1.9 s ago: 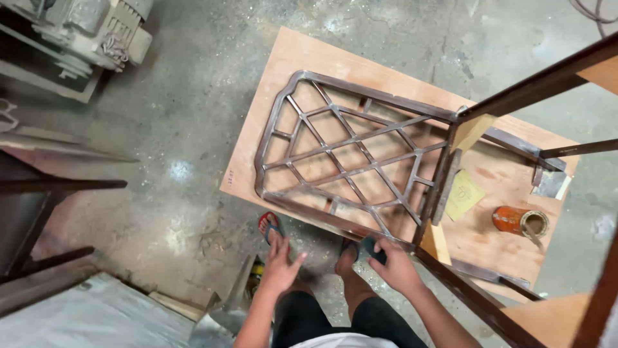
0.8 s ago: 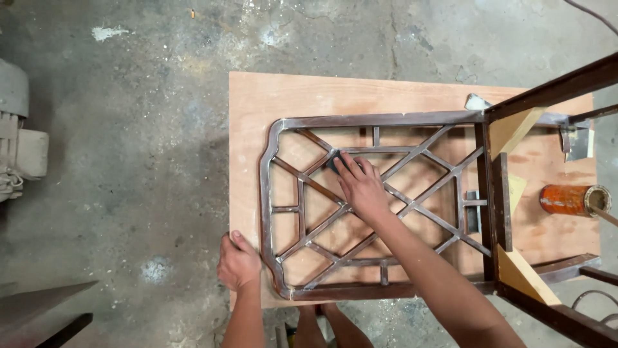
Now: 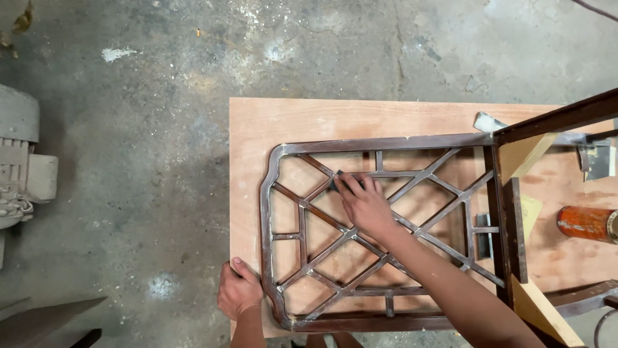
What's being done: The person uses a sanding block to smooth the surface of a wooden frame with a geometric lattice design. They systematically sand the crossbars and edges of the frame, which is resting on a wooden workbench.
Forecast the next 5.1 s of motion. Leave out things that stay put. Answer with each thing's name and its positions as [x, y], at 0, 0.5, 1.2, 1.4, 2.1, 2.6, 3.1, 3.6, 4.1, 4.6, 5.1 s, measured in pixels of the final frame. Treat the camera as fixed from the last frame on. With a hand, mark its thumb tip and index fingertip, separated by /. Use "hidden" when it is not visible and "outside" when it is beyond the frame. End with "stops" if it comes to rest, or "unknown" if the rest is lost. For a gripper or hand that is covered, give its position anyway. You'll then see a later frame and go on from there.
dark sanding block: [344, 184] [355, 192] [351, 183] [350, 183] [359, 193] [350, 185] [345, 178] [342, 177] [353, 177] [348, 172] [339, 174]
right hand: [342, 200]/[336, 178] [354, 206]/[347, 184] [349, 199]/[345, 178] [348, 199]/[344, 178] [355, 209]/[348, 190] [351, 204]/[338, 185] [347, 194]/[335, 180] [345, 187]/[333, 173] [358, 186]/[344, 177] [347, 190]/[335, 177] [339, 188]/[327, 175]

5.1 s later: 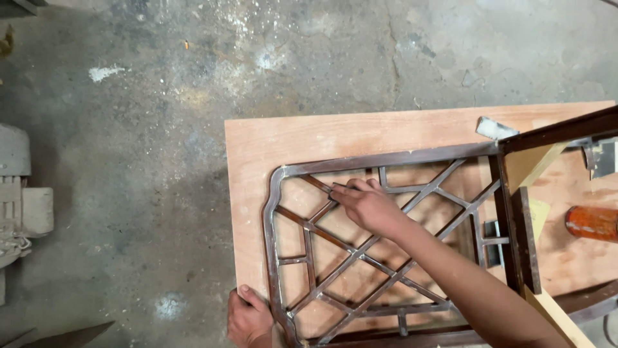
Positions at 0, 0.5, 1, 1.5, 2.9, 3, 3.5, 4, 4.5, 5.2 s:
dark sanding block: [343, 191] [333, 184] [324, 184] [330, 185] [311, 183] [316, 184] [351, 197] [333, 189] [325, 188] [327, 188]
right hand: [344, 206]/[331, 193] [331, 193]/[319, 180] [327, 203]/[317, 186] [331, 203]/[316, 188] [313, 201]/[300, 184] [323, 200]/[307, 185] [352, 224]/[326, 205] [311, 230]/[308, 192] [302, 231]/[300, 190] [328, 205]/[310, 190]

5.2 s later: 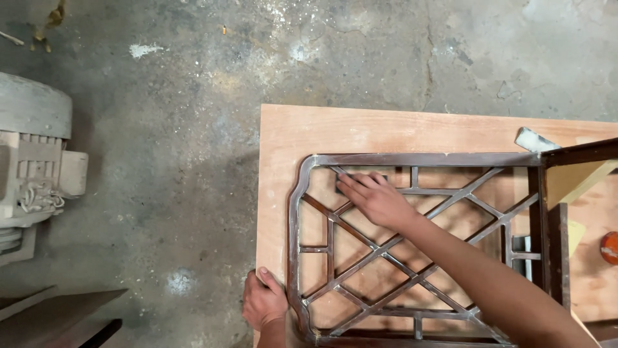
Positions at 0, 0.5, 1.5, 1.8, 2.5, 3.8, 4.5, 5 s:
dark sanding block: [355, 183] [340, 174] [353, 212] [380, 201] [373, 193] [385, 195] stops
right hand: [355, 200]/[339, 183] [346, 188]/[331, 172] [354, 234]/[331, 216] [376, 221]/[357, 198] [375, 208]/[364, 189] [379, 210]/[371, 193] [371, 210]/[367, 188] [375, 214]/[369, 192]

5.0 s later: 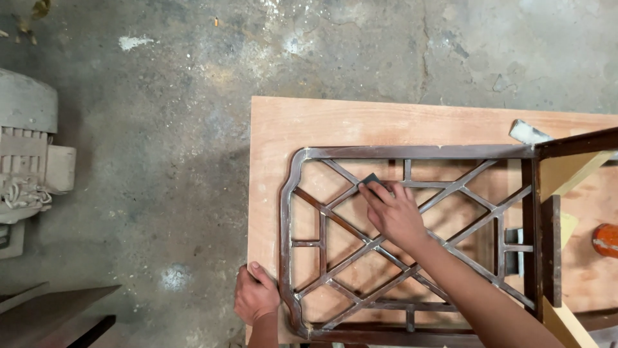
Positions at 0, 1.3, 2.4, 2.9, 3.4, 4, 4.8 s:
dark sanding block: [374, 187] [368, 186] [360, 197] [343, 212] [330, 212] [311, 193] [315, 186]
right hand: [367, 207]/[361, 185] [361, 202]/[354, 182] [353, 217]/[348, 194] [342, 228]/[331, 207] [333, 231]/[320, 210] [311, 213]/[298, 193] [321, 200]/[307, 185]

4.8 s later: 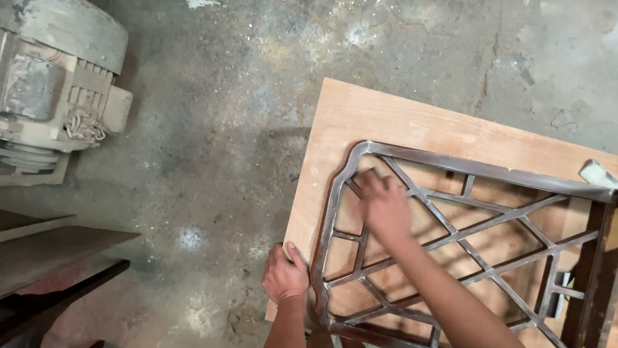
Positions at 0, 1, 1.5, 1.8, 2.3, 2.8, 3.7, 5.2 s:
dark sanding block: [368, 181] [375, 210] [364, 193] [363, 190] [429, 264] [422, 254] [416, 265] [428, 263]
right hand: [372, 197]/[359, 178] [378, 232]/[366, 212] [367, 219]/[353, 193] [358, 210]/[350, 190] [430, 288]/[419, 268] [387, 299]/[403, 250] [422, 298]/[402, 267] [392, 304]/[409, 258]

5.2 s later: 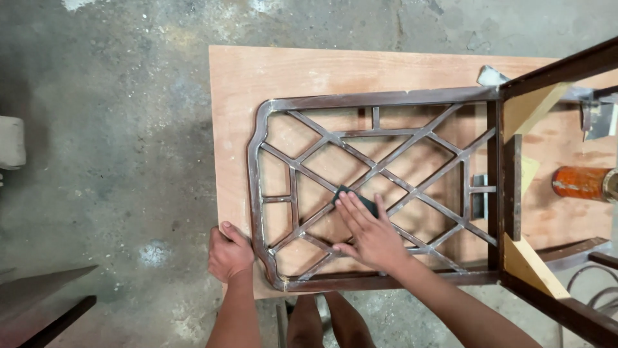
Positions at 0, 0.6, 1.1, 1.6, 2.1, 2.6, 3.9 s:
dark sanding block: [355, 202] [353, 192] [348, 184] [361, 195] [377, 210] [358, 239] [349, 214]
left hand: [225, 223]/[226, 235] [225, 223]/[227, 233] [225, 223]/[227, 233] [224, 223]/[224, 235] [225, 225]/[214, 224] [340, 252]/[336, 241] [377, 226]/[344, 198]
right hand: [332, 249]/[336, 203] [330, 238]/[333, 192] [323, 228]/[326, 185] [355, 226]/[342, 201] [388, 204]/[381, 197] [365, 237]/[365, 223] [395, 191]/[405, 180]

